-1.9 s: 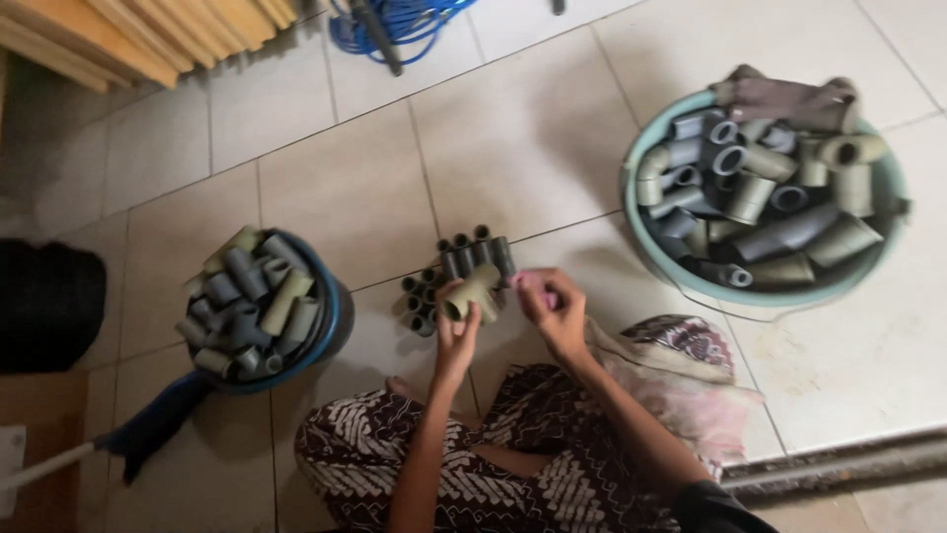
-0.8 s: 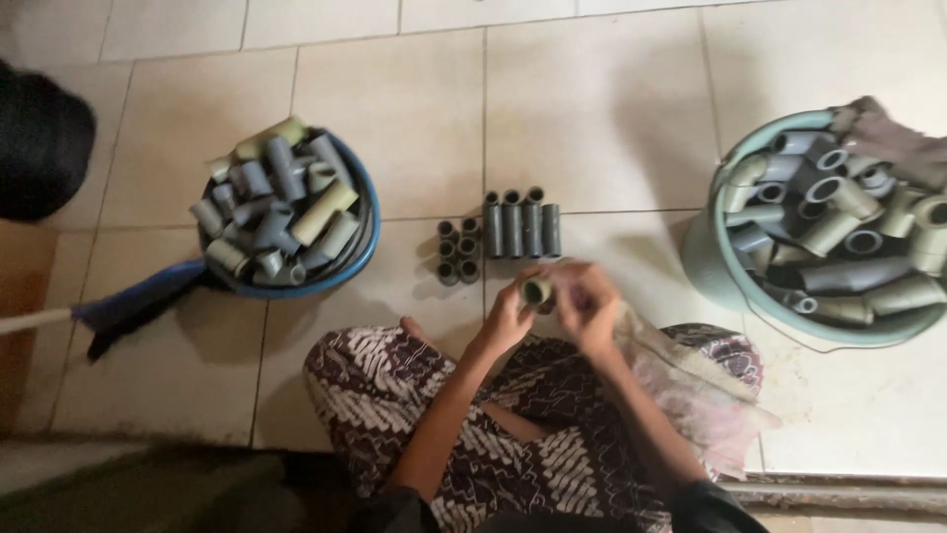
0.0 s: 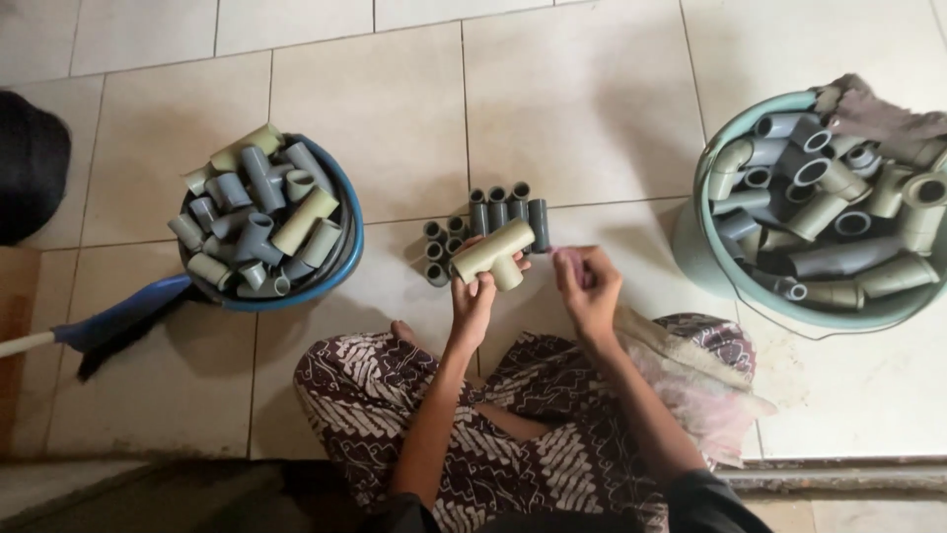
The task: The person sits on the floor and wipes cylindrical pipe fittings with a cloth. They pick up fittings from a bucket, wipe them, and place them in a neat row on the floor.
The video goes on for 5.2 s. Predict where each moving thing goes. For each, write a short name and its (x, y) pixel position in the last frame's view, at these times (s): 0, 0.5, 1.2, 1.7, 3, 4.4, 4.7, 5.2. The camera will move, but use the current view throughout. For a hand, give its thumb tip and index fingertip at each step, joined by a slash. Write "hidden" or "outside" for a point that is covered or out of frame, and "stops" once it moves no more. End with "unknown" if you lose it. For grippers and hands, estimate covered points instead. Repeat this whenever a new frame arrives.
beige-green T pipe fitting: (494, 253) (507, 253) (504, 267) (516, 269) (494, 280) (508, 302) (490, 281) (504, 298)
pink wiping cloth: (574, 268) (555, 279) (552, 323) (556, 283) (538, 307) (542, 284) (540, 313) (535, 305)
left hand: (507, 269)/(493, 239) (512, 281)/(489, 262) (508, 278)/(500, 246) (524, 280)/(517, 255) (480, 250)/(481, 247) (497, 280)/(502, 238) (481, 263)/(486, 235) (503, 260)/(497, 265)
right hand: (554, 255)/(555, 261) (539, 269)/(539, 267) (532, 302)/(531, 312) (537, 274)/(539, 272) (526, 296)/(525, 287) (516, 282)/(513, 288) (512, 309)/(506, 309) (510, 296)/(504, 294)

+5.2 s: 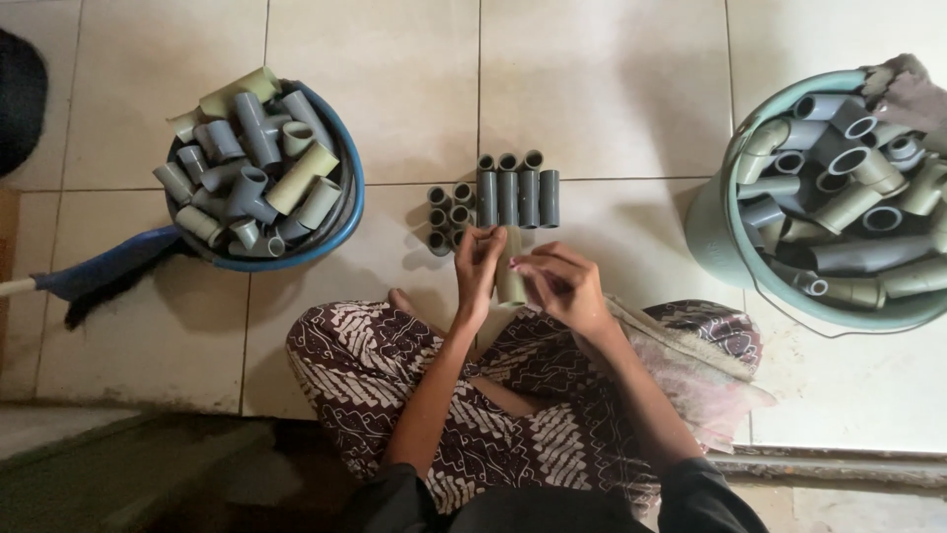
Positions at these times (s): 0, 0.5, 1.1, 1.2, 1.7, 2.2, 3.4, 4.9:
beige-green T pipe fitting: (509, 268) (509, 279) (506, 232) (511, 232) (501, 232) (508, 235) (498, 239) (492, 239)
pink wiping cloth: (542, 278) (543, 273) (565, 259) (562, 263) (559, 246) (565, 260) (543, 281) (554, 277)
left hand: (511, 228)/(504, 233) (525, 237)/(515, 232) (479, 220)/(481, 203) (484, 221)/(485, 208) (477, 225)/(469, 202) (482, 232)/(472, 203) (474, 245)/(469, 209) (465, 242)/(460, 202)
right hand: (516, 267)/(510, 264) (523, 259)/(519, 260) (548, 245)/(549, 242) (547, 249)/(548, 246) (543, 254)/(541, 237) (548, 251)/(547, 246) (522, 291)/(513, 269) (529, 280)/(529, 265)

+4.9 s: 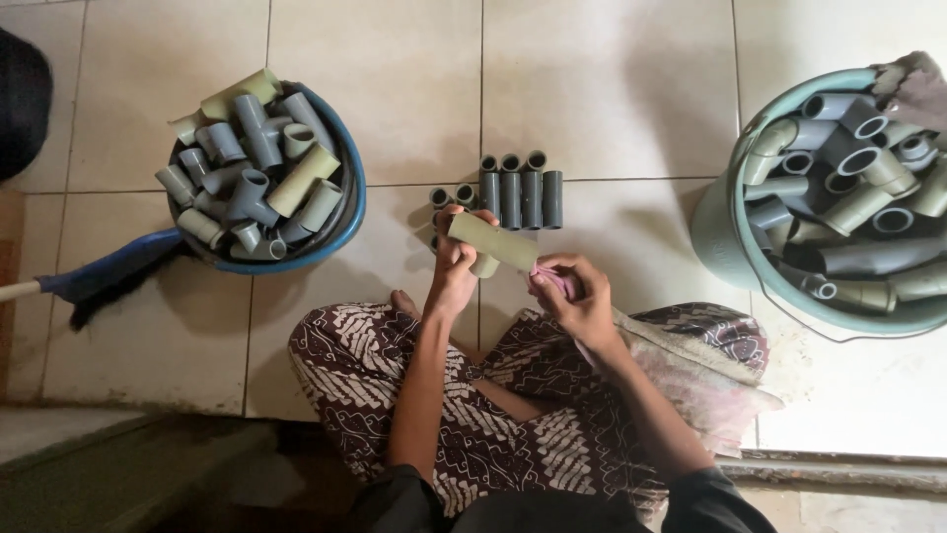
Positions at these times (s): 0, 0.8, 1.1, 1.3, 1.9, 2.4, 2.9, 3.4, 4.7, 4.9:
pink wiping cloth: (555, 281) (552, 294) (560, 315) (568, 327) (554, 301) (568, 336) (554, 318) (563, 324) (565, 326) (568, 313)
left hand: (465, 246)/(461, 206) (522, 263)/(477, 202) (516, 265)/(478, 211) (520, 267)/(488, 214) (519, 250)/(468, 214) (528, 266)/(473, 205) (517, 261)/(466, 212) (521, 254)/(469, 198) (510, 245)/(481, 196) (511, 250)/(477, 203)
right hand: (530, 285)/(530, 269) (538, 276)/(528, 277) (537, 281)/(523, 290) (542, 274)/(532, 283) (522, 283)/(518, 289) (541, 280)/(523, 279) (530, 283)/(520, 293) (522, 275)/(520, 290) (544, 270)/(537, 279) (549, 264)/(533, 270)

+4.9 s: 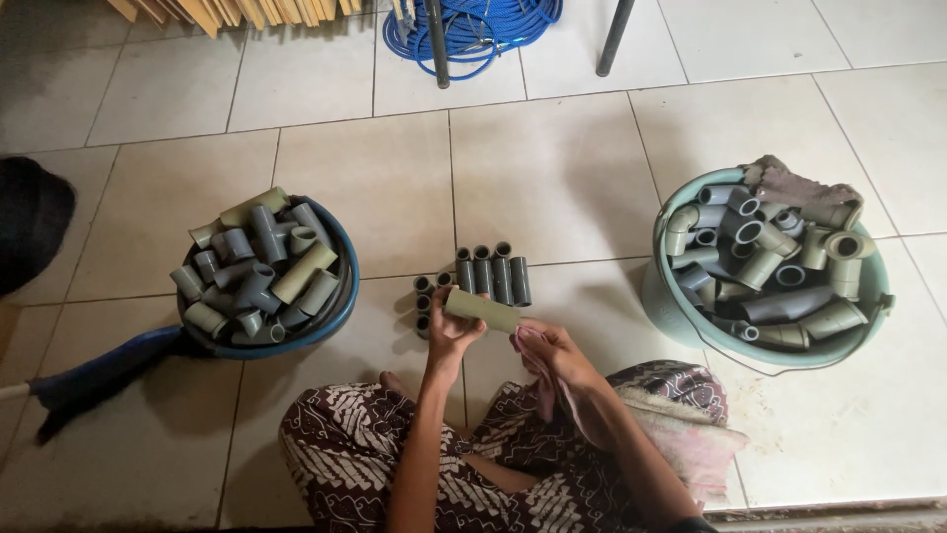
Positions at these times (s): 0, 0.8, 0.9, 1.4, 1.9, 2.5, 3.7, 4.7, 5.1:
beige-green T pipe fitting: (482, 311) (473, 307) (467, 303) (472, 300) (482, 308) (483, 314) (487, 313) (495, 325) (495, 328)
pink wiping cloth: (543, 378) (547, 361) (541, 361) (525, 344) (529, 370) (534, 381) (543, 385) (558, 344) (549, 331)
left hand: (487, 324)/(456, 286) (479, 310)/(446, 296) (473, 305)/(452, 296) (468, 298)/(459, 297) (490, 312)/(470, 303) (502, 341)/(476, 295) (477, 321)/(467, 294) (504, 338)/(495, 308) (506, 341)/(502, 310)
right hand: (522, 334)/(509, 341) (542, 322)/(524, 311) (531, 324)/(512, 313) (509, 335)/(496, 322) (508, 342)/(491, 346) (508, 347)/(500, 358) (511, 347)/(518, 365) (542, 323)/(539, 313) (534, 332)/(517, 321)

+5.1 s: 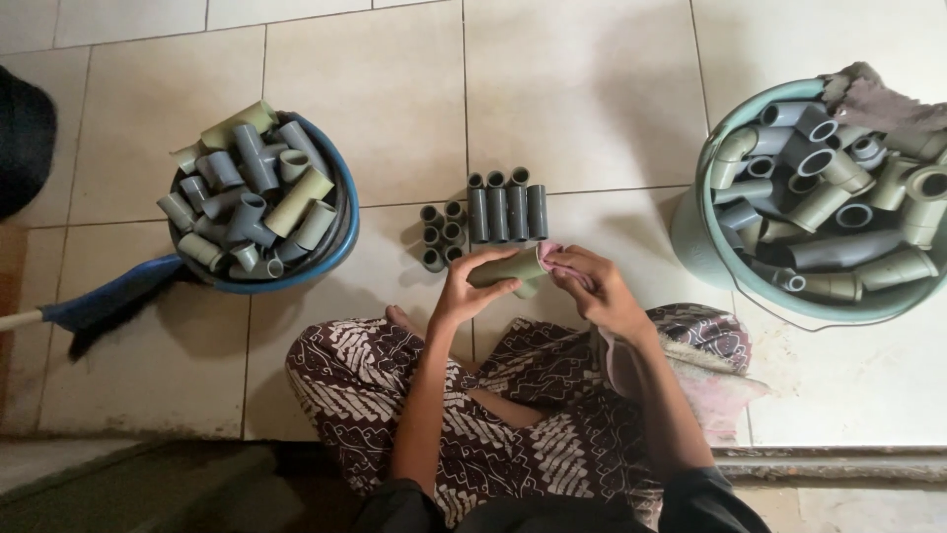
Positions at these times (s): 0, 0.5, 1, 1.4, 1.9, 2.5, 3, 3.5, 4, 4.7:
beige-green T pipe fitting: (509, 268) (510, 280) (509, 269) (505, 260) (497, 261) (493, 265) (477, 257) (441, 174) (446, 192) (446, 196)
pink wiping cloth: (570, 274) (562, 292) (562, 292) (566, 286) (556, 289) (577, 338) (570, 337) (561, 324) stops
left hand: (521, 282)/(517, 248) (508, 285)/(519, 269) (492, 270)/(520, 271) (510, 269)/(487, 238) (511, 264)/(484, 245) (507, 281)/(479, 241) (488, 274)/(451, 210) (439, 184)/(445, 156) (446, 196)/(453, 179) (445, 190)/(453, 185)
right hand: (552, 274)/(533, 262) (537, 291)/(513, 283) (527, 310)/(525, 301) (531, 274)/(535, 274) (535, 273)/(538, 283) (520, 308)/(528, 325) (546, 299)/(534, 311) (545, 288)/(521, 299) (547, 288)/(527, 296) (549, 288)/(530, 296)

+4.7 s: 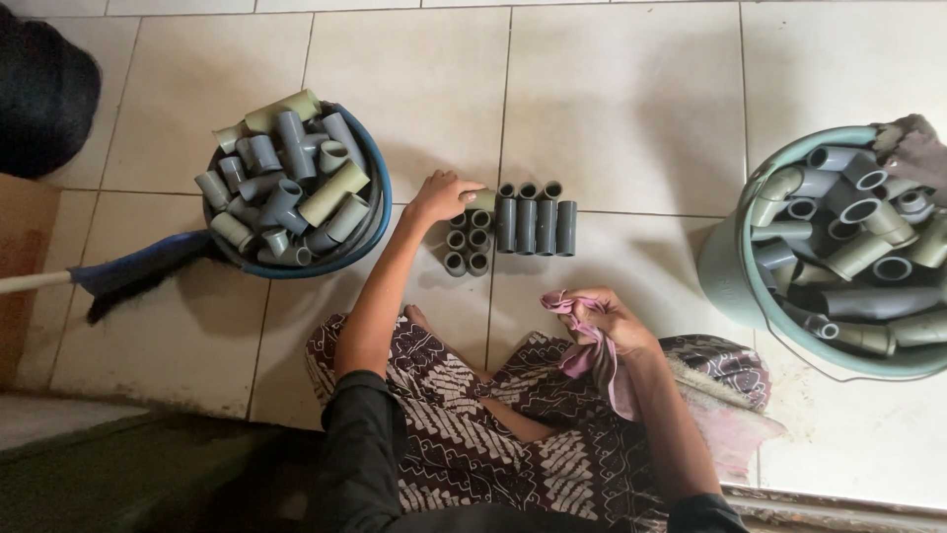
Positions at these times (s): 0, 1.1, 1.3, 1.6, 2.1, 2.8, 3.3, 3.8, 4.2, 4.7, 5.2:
pink wiping cloth: (584, 336) (581, 331) (581, 332) (581, 332) (586, 328) (617, 311) (615, 307) (630, 307) (635, 305) (608, 349) (630, 310)
left hand: (477, 192)/(484, 187) (488, 267)/(444, 225) (488, 267)/(447, 224) (496, 265)/(448, 223) (491, 261)/(445, 222) (490, 272)/(442, 227) (486, 290)/(422, 247) (482, 287)/(479, 272) (479, 278)/(480, 268) (713, 282)/(676, 282) (759, 263)/(765, 247)
right hand: (575, 301)/(553, 306) (569, 296)/(548, 300) (568, 297)/(547, 301) (567, 294)/(547, 299) (575, 293)/(559, 295) (621, 271)/(602, 265) (617, 268)/(598, 261) (621, 270)/(619, 255) (627, 274)/(621, 262) (614, 276)/(611, 268) (631, 270)/(627, 262)

